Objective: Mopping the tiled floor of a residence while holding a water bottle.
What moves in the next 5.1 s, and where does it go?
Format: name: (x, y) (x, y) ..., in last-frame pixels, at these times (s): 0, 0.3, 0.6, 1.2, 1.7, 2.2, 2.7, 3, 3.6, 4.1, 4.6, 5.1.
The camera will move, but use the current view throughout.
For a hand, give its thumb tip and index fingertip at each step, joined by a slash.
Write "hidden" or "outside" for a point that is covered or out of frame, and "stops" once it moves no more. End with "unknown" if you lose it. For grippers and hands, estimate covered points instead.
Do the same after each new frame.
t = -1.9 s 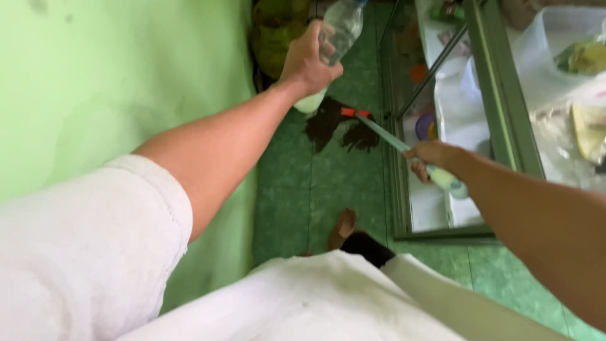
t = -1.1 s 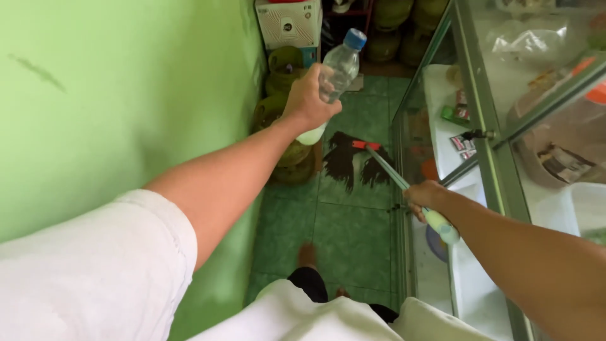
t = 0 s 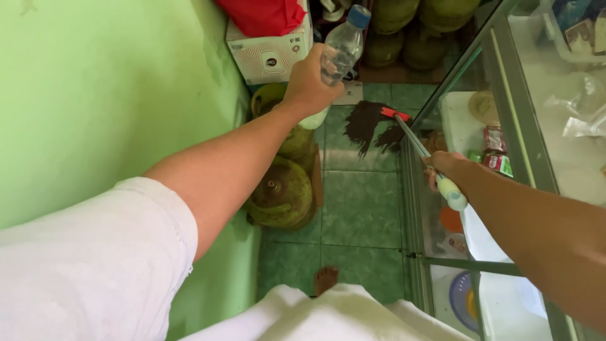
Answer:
clear plastic bottle with blue cap: (334, 66) (354, 40) (360, 10) (338, 13) (312, 78) (314, 66) (338, 10) (354, 9) (335, 116) (356, 231) outside outside
string mop with red clamp and pale blue handle: (413, 138) (421, 119) (433, 90) (420, 96) (377, 167) (372, 166) (386, 124) (390, 128) (403, 220) (425, 320) outside outside
left hand: (343, 86)/(334, 56) (360, 60)/(351, 30) (368, 31)/(360, 2) (346, 34)/(332, 5) (321, 100)/(310, 68) (323, 85)/(311, 55) (347, 29)/outside (361, 30)/outside (344, 132)/(333, 105) (369, 247)/(352, 218) outside outside
right hand: (424, 157)/(427, 164) (430, 140)/(432, 145) (438, 109)/(439, 116) (425, 127)/(426, 126) (394, 210)/(394, 216) (397, 206)/(400, 216) (419, 164)/(422, 172) (421, 167)/(425, 177) (441, 276)/(446, 288) outside outside outside

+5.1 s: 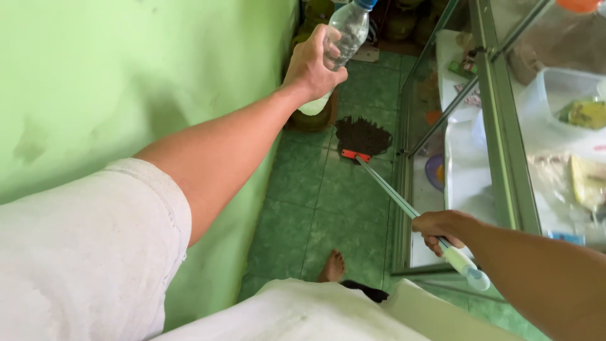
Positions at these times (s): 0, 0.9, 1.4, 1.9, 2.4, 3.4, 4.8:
clear plastic bottle with blue cap: (337, 51) (312, 143) (321, 90) (332, 103) (282, 197) outside outside
string mop with red clamp and pale blue handle: (386, 188) (370, 235) (370, 166) (378, 194) (370, 297) (400, 309) outside
left hand: (343, 71)/(336, 37) (323, 156)/(312, 127) (329, 102)/(320, 75) (341, 123)/(331, 93) (292, 219)/(279, 186) outside/(193, 335) outside
right hand: (417, 226)/(427, 234) (401, 298)/(409, 311) (396, 192)/(404, 196) (412, 240)/(416, 247) outside outside outside

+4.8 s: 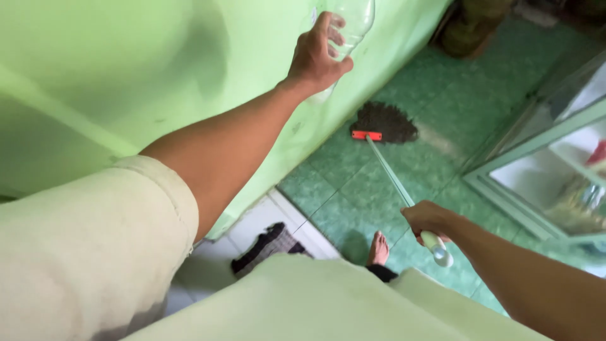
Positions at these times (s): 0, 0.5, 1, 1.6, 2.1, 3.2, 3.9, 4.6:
clear plastic bottle with blue cap: (344, 36) (300, 79) (279, 153) (258, 250) (138, 308) (109, 321) (100, 324) outside
string mop with red clamp and pale blue handle: (389, 171) (346, 207) (340, 278) outside outside outside outside (151, 322)
left hand: (351, 60)/(341, 26) (309, 101)/(299, 62) (289, 166)/(276, 140) (265, 270)/(265, 229) (140, 329)/(140, 295) outside/(110, 307) outside/(100, 310) outside
right hand: (402, 208)/(414, 230) (371, 281)/(370, 281) outside outside outside outside outside outside

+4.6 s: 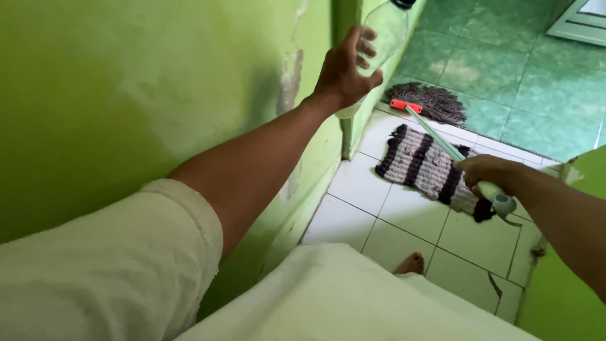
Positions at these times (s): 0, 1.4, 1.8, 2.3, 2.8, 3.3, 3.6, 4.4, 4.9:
clear plastic bottle with blue cap: (373, 53) (365, 316) outside outside outside outside outside outside outside
string mop with red clamp and pale blue handle: (434, 134) outside outside outside outside outside outside outside outside
left hand: (383, 73)/(373, 37) outside/(371, 301) outside outside outside outside outside outside outside
right hand: (457, 175)/(449, 173) outside outside outside outside outside outside outside outside

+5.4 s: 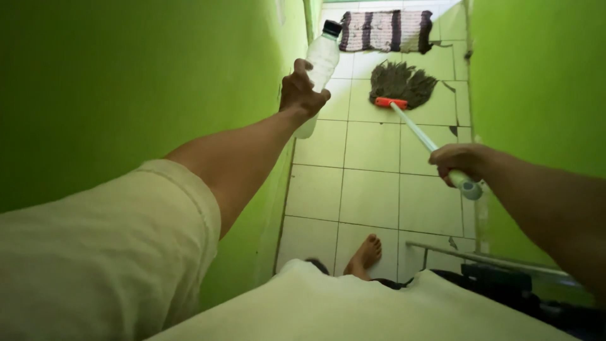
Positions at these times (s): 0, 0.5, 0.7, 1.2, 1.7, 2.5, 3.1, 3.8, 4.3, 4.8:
clear plastic bottle with blue cap: (317, 78) (267, 149) (236, 175) (236, 144) (243, 73) (261, 75) (250, 171) (249, 107) (265, 46) (288, 46)
string mop with red clamp and pale blue handle: (414, 128) (370, 197) (345, 230) (344, 193) (352, 120) (353, 140) (334, 236) (333, 160) (351, 82) (374, 107)
left hand: (327, 93)/(309, 68) (280, 166)/(257, 139) (250, 191)/(224, 167) (251, 159)/(222, 136) (260, 86)/(230, 66) (277, 89)/(249, 64) (263, 186)/(241, 161) (264, 122)/(238, 97) (278, 61)/(255, 38) (300, 58)/(281, 32)
right hand: (431, 166)/(434, 168) (406, 258)/(397, 243) (376, 282)/(369, 272) (386, 238)/(382, 234) (376, 137)/(383, 141) (388, 165)/(400, 168) (376, 307)/(383, 306) (358, 183)/(372, 186) (373, 96)/(377, 104) (395, 130)/(398, 139)

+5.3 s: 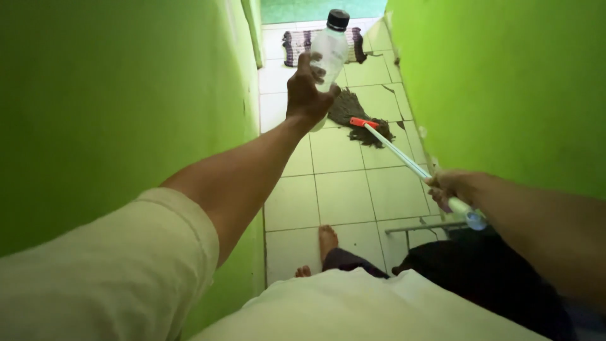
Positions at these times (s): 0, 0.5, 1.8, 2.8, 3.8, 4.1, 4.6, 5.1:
clear plastic bottle with blue cap: (326, 68) (346, 46) (331, 59) (259, 70) (246, 72) (246, 103) (267, 119) (260, 71)
string mop with red clamp and pale blue handle: (397, 151) (407, 115) (388, 128) (335, 122) (337, 124) (346, 174) (349, 197) (319, 119)
left hand: (335, 85)/(319, 57) (354, 63)/(340, 39) (340, 76)/(321, 50) (274, 81)/(247, 60) (262, 82)/(234, 61) (262, 116)/(231, 96) (282, 133)/(253, 111) (277, 91)/(250, 67)
right hand: (425, 161)/(430, 171) (428, 140)/(432, 145) (408, 151)/(416, 153) (382, 151)/(382, 146) (395, 159)/(397, 154) (395, 214)/(404, 217) (398, 229)/(409, 235) (341, 132)/(348, 137)

